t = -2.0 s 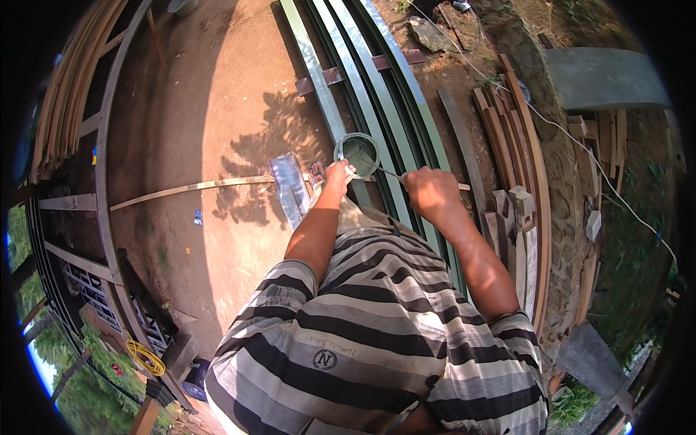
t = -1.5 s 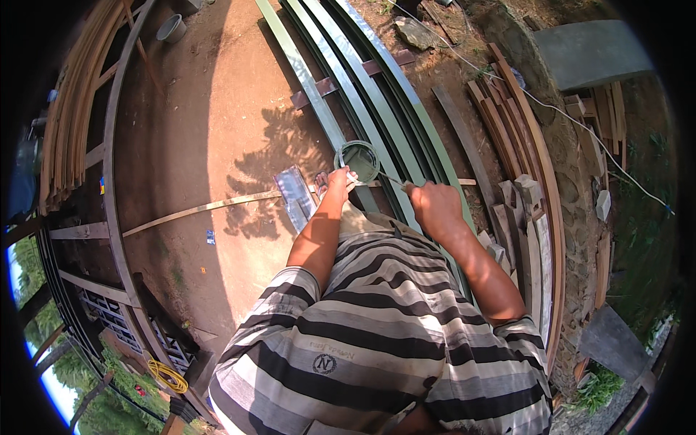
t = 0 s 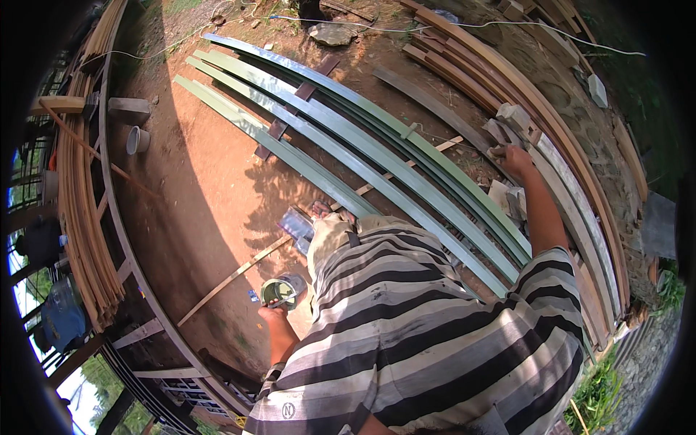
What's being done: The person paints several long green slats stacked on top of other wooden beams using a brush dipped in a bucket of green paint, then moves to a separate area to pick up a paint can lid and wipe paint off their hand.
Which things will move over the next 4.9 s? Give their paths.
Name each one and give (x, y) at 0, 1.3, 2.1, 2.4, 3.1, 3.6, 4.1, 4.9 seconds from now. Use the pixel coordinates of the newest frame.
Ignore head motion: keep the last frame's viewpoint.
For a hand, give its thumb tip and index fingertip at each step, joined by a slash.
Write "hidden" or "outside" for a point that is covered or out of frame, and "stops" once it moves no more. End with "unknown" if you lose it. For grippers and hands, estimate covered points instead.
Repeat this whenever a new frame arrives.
open can of green paint: (283, 291) (271, 291) (236, 264) (191, 222) (220, 257) (211, 251) (197, 235) (192, 258)
long-handled mini paint roller: (462, 147) (426, 113) (323, 71) (334, 74) (407, 124) (345, 75) (340, 71) (282, 47)
left hand: (264, 305)/(267, 303) (259, 316)/(262, 314) (215, 284)/(218, 279) (183, 252)/(186, 249) (201, 268)/(208, 268) (190, 272)/(194, 269) (181, 269)/(185, 266) (183, 277)/(187, 275)
right hand: (497, 161)/(496, 150) (464, 115)/(464, 109) (356, 67)/(354, 65) (368, 72)/(365, 71) (446, 120)/(442, 121) (379, 77)/(376, 76) (373, 67)/(371, 68) (294, 41)/(297, 38)

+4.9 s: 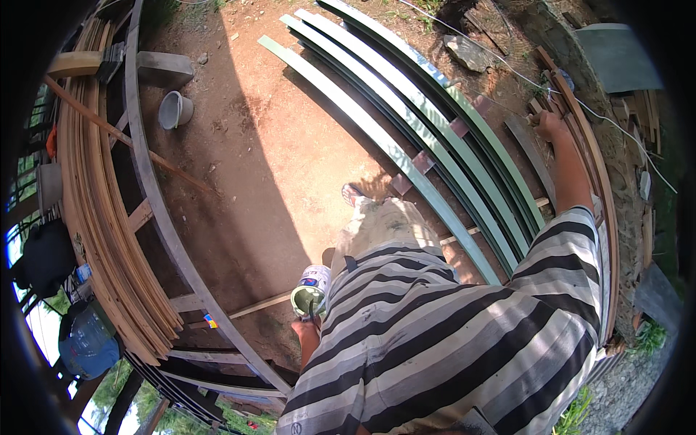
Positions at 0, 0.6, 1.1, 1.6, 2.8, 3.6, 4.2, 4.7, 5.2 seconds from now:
open can of green paint: (311, 291) (257, 205) (241, 149) (240, 118) (248, 157) (264, 179) (252, 177) (223, 171) (214, 152)
long-handled mini paint roller: (513, 112) (511, 110) (514, 114) (475, 67) (407, 10) (494, 75) (424, 21) (397, 2) outside
left hand: (301, 314)/(307, 312) (228, 234)/(231, 230) (221, 163)/(220, 174) (197, 148)/(202, 145) (217, 182)/(221, 179) (234, 197)/(241, 191) (226, 200)/(232, 195) (206, 194)/(208, 191) (192, 172)/(195, 170)
right hand: (538, 127)/(534, 117) (538, 137)/(545, 129) (548, 143)/(543, 133) (514, 98)/(509, 88) (434, 21)/(435, 22) (527, 83)/(530, 87) (461, 32)/(466, 31) (427, 4)/(437, 3) outside

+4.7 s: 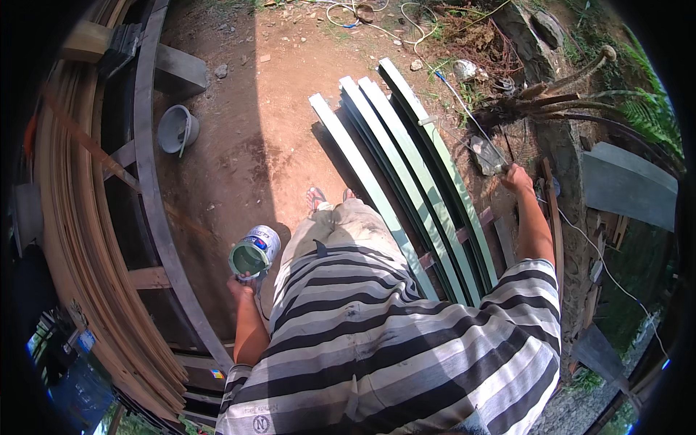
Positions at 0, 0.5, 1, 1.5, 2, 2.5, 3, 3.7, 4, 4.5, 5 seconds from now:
open can of green paint: (253, 252) (245, 230) (234, 186) (236, 189) (246, 206) (249, 182) (245, 202) (244, 203) (251, 249) (306, 328) (357, 364)
long-handled mini paint roller: (478, 152) (466, 132) (451, 89) (440, 79) (470, 113) (441, 72) (485, 136) (294, 118) (251, 220) (273, 341) (320, 369)
left hand: (233, 274)/(238, 273) (218, 247)/(223, 247) (207, 213)/(210, 212) (212, 208)/(216, 206) (227, 221)/(233, 218) (225, 210)/(231, 207) (222, 216)/(228, 213) (233, 224)/(239, 220) (242, 260)/(246, 255) (307, 333)/(308, 329) (368, 371)/(363, 370)
right hand: (503, 176)/(509, 171) (495, 154)/(497, 147) (474, 102)/(475, 98) (482, 103)/(483, 98) (507, 134)/(510, 130) (478, 86)/(483, 84) (522, 154)/(525, 150) (367, 75)/(350, 67) (259, 161)/(241, 165) (249, 332)/(256, 322) (275, 333)/(277, 321)

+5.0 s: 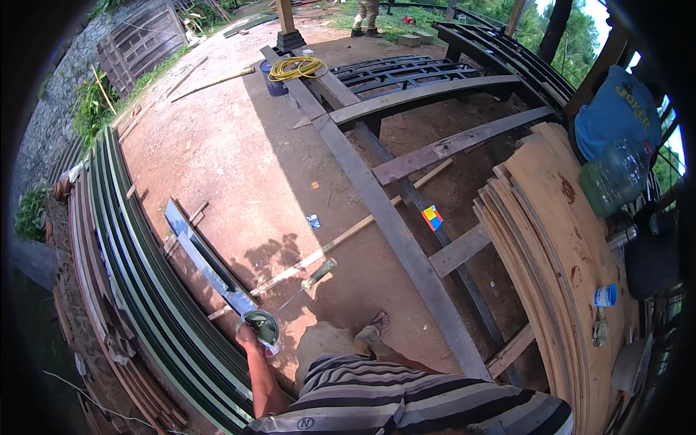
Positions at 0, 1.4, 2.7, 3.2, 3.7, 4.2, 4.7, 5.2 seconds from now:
open can of green paint: (261, 331) (211, 227) (149, 161) (144, 142) (134, 135) (120, 130) (124, 122) (116, 115)
long-handled mini paint roller: (298, 293) (215, 207) (150, 158) (140, 142) (131, 136) (124, 130) (124, 123) (117, 115)
left hand: (244, 324)/(250, 325) (201, 234)/(201, 232) (144, 167)/(144, 164) (137, 145)/(138, 146) (128, 139)/(128, 138) (115, 132)/(115, 131) (119, 124)/(119, 124) (113, 117)/(113, 116)
right hand: (369, 360)/(370, 359) (305, 183)/(307, 186) (197, 101)/(199, 104) (154, 87)/(154, 89) (171, 89)/(173, 89) (162, 89)/(162, 90) (134, 85)/(134, 87) (143, 81)/(144, 82)

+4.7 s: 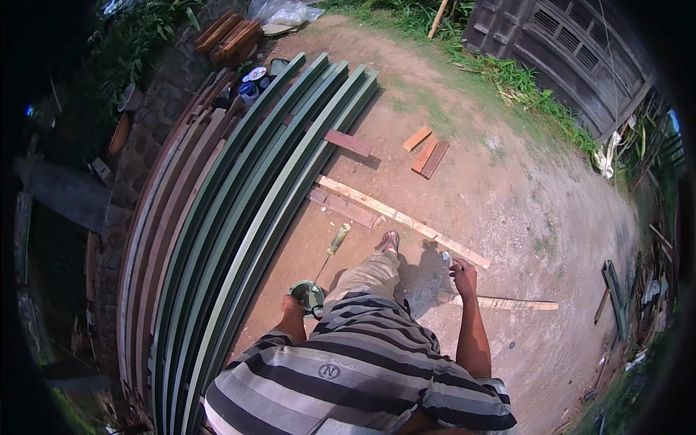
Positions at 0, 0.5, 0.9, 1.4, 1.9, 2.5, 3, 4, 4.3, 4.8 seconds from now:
open can of green paint: (308, 298) (349, 193) (371, 143) (409, 110) (378, 52) (334, 27) (301, 31) (258, 62) stops
long-handled mini paint roller: (326, 261) (371, 151) (390, 109) (396, 75) (361, 27) (315, 9) (280, 17) (241, 53) stops
left hand: (290, 297)/(293, 296) (334, 190)/(336, 189) (360, 137)/(363, 137) (395, 105)/(397, 105) (370, 51)/(370, 49) (328, 25)/(328, 25) (295, 32)/(295, 32) (258, 59)/(259, 60) (257, 56)/(259, 59) (271, 58)/(272, 60)
right hand: (454, 265)/(453, 260) (488, 251)/(485, 254) (513, 163)/(511, 167) (474, 56)/(472, 58) (438, 30)/(438, 33) (376, 1)/(376, 3) outside/(341, 2) (260, 22)/(259, 27) (237, 30)/(242, 35) (253, 38)/(256, 41)

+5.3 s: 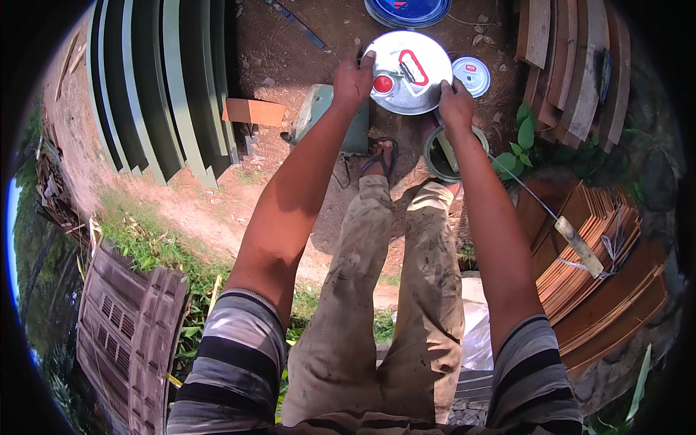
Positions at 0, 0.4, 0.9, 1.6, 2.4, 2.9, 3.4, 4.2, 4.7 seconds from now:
dark green tin with silver top, red cap and handle: (406, 73) (406, 84) (413, 192) (539, 359) (561, 347) (489, 347) (378, 243) (380, 207) (377, 204)
left hand: (369, 53)/(362, 48) (366, 57)/(362, 56) (362, 186)/(359, 168) (552, 382)/(560, 367) (586, 357)/(591, 342) (473, 332)/(478, 292) (325, 236)/(337, 217) (371, 209)/(361, 191) (387, 216)/(391, 188)
right hand: (446, 83)/(450, 76) (449, 96)/(451, 88) (456, 225)/(462, 209) (521, 373)/(522, 362) (555, 356)/(554, 339) (527, 358)/(524, 340) (428, 230)/(424, 220) (402, 176)/(400, 172) (408, 176)/(405, 171)

